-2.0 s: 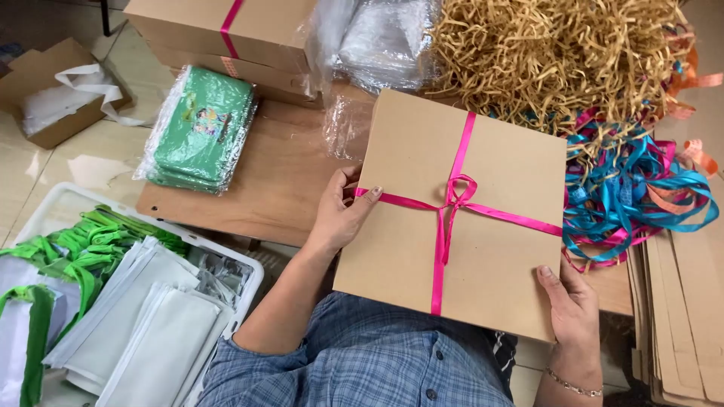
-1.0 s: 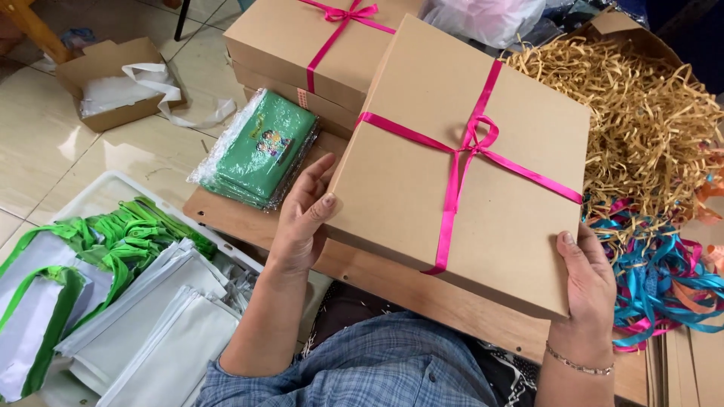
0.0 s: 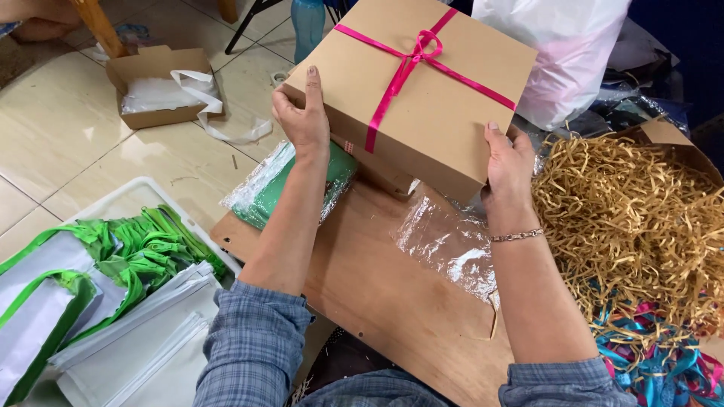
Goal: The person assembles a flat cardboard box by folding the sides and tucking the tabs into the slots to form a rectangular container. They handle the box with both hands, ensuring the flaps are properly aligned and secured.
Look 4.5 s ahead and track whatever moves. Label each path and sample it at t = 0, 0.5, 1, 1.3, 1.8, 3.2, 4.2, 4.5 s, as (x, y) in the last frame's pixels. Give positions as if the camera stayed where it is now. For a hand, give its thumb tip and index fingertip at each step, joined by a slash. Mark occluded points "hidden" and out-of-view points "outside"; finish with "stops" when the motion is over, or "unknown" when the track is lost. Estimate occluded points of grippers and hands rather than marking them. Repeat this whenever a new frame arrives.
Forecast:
cardboard gift box with pink ribbon bow: (411, 90) (398, 71) (393, 73) (391, 79) (390, 80) (384, 73) stops
left hand: (311, 71)/(303, 93) (315, 41)/(296, 61) (307, 37)/(296, 62) (305, 46)/(295, 64) (303, 52)/(296, 67) (303, 53)/(292, 67) (339, 74)/(297, 76) (358, 84)/(308, 86)
right hand: (489, 121)/(497, 124) (464, 99)/(473, 103) (454, 93)/(460, 100) (466, 115)/(449, 128) (457, 138)/(452, 164) (450, 115)/(445, 109) (415, 146)/(448, 112) (415, 155)/(458, 116)

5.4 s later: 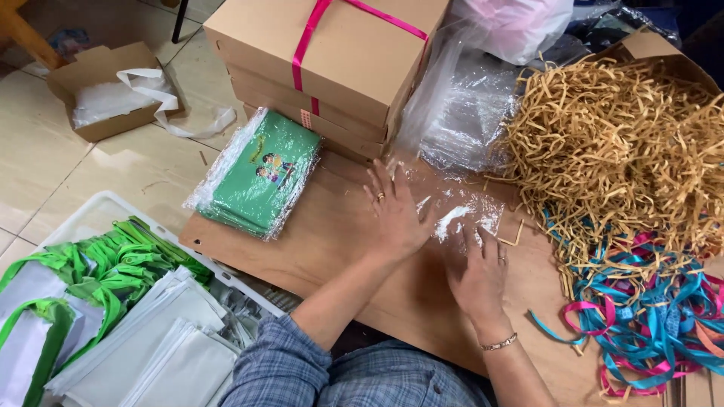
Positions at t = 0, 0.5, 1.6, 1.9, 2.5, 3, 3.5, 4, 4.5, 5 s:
small clear plastic bag: (447, 206) (462, 219) (522, 241) (554, 202) (494, 221) (485, 189) (478, 106) (469, 113) (479, 115) (470, 120)
strand of tan shredded paper: (518, 234) (518, 234) (502, 284) (533, 242) (532, 249) (532, 254) (580, 261) (594, 249) (655, 163) hidden
left hand: (437, 207)/(399, 166) (434, 211)/(407, 182) (423, 183)/(384, 166) (421, 160)/(389, 146) (470, 198)/(452, 179) (460, 183)/(466, 191) (464, 86)/(458, 50) (492, 138)/(473, 101) (501, 113)/(484, 70) (466, 95)/(463, 68)
right hand: (446, 263)/(465, 229) (452, 277)/(468, 252) (550, 268)/(550, 266) (590, 216)/(585, 212) (516, 213)/(505, 210) (520, 262)/(517, 260) (573, 260)/(566, 260) (591, 248)/(596, 237) (657, 149)/(690, 134) (639, 139)/(688, 118)

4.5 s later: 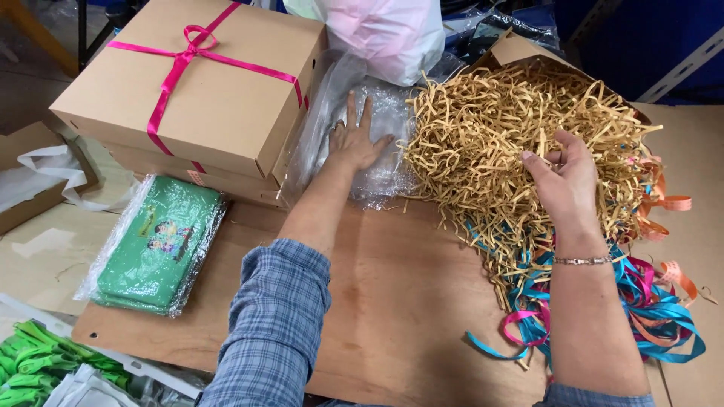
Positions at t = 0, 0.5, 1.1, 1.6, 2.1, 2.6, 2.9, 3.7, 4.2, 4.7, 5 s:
left hand: (393, 135)/(368, 96) (360, 123)/(353, 96) (400, 250)/(404, 220) (325, 321)/(303, 286) (332, 323)/(308, 283) (329, 323)/(306, 282) (328, 321)/(306, 281) (326, 320)/(301, 282) (290, 332)/(284, 319) (117, 388)/(118, 395) (97, 394)/(97, 396)
right hand: (524, 154)/(553, 133) (515, 143)/(553, 116) (519, 210)/(550, 190) (421, 308)/(440, 285) (414, 308)/(434, 281) (413, 305)/(432, 279) (414, 307)/(432, 280) (414, 310)/(433, 286) (415, 310)/(431, 286) (347, 325)/(351, 305) (254, 344)/(254, 326)

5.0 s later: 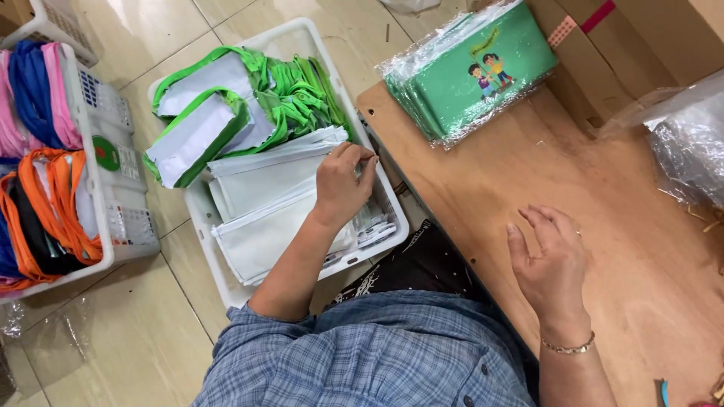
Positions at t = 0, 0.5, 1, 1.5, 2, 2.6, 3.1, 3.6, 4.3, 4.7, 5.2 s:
bunch of blue, pink and orange ribbons: outside outside outside outside outside (652, 403) outside (648, 376) outside outside outside
left hand: (372, 158)/(371, 159) (447, 143)/(434, 145) (456, 169)/(442, 179) (655, 310)/(643, 309) outside outside outside outside outside outside outside
right hand: (513, 226)/(522, 211) (505, 208)/(514, 195) (582, 270)/(597, 258) outside outside outside outside outside outside outside outside

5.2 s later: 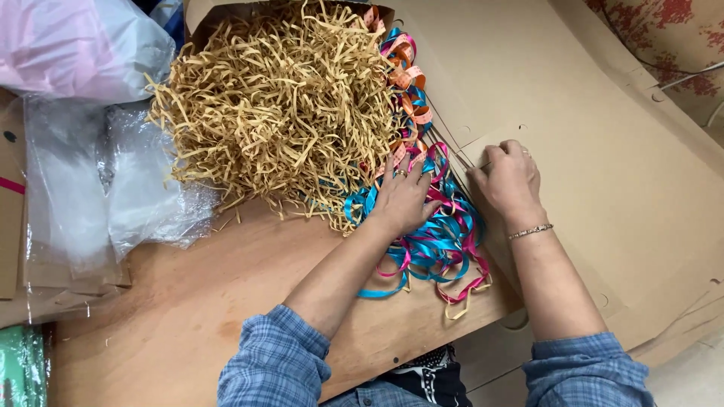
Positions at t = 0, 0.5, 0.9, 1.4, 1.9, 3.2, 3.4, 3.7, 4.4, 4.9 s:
bunch of blue, pink and orange ribbons: (428, 232) (425, 234) (424, 232) (422, 233) (413, 228) stops
flat die-cut cardboard box blank: (566, 153) (567, 155) (568, 150) (599, 125) (594, 133) (582, 149) stops
left hand: (442, 204)/(429, 175) (465, 204)/(449, 174) (458, 203)/(444, 178) (461, 198)/(447, 178) (486, 180)/(481, 165) (480, 195)/(472, 149) (480, 198)/(477, 151) (478, 197)/(474, 157) (477, 201)/(473, 163) (475, 201)/(471, 165)
right hand: (474, 172)/(487, 151) (477, 163)/(478, 158) (509, 144)/(510, 152) (540, 118)/(541, 125) (510, 136)/(512, 135) (487, 163)/(490, 149) (487, 164)/(490, 149) (481, 164)/(492, 148) (486, 160)/(493, 148) (497, 153)/(498, 149)

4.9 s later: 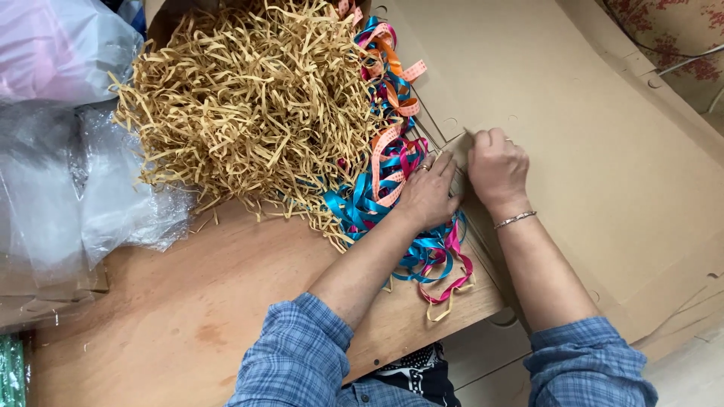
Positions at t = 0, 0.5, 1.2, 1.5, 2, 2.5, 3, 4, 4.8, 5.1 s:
flat die-cut cardboard box blank: (571, 141) (649, 110) (550, 134) (502, 159) (456, 185) (421, 217) (397, 257) (402, 237) (322, 229) (310, 234)
left hand: (459, 200)/(454, 162) (464, 197)/(456, 157) (450, 136)/(447, 138) (408, 171)/(412, 168) (376, 234)/(383, 229) (354, 299)/(356, 285) (340, 309)/(350, 303) (350, 301)/(347, 284) (240, 278)/(233, 257) (225, 295)/(218, 274)
right hand: (480, 149)/(481, 145) (611, 97)/(603, 94) (511, 196)/(506, 192) (442, 257)/(469, 219) (442, 288)/(457, 234) (434, 305)/(430, 266) (395, 296)/(388, 268) (382, 327)/(381, 288) (380, 224)/(418, 175) (384, 194)/(407, 168)

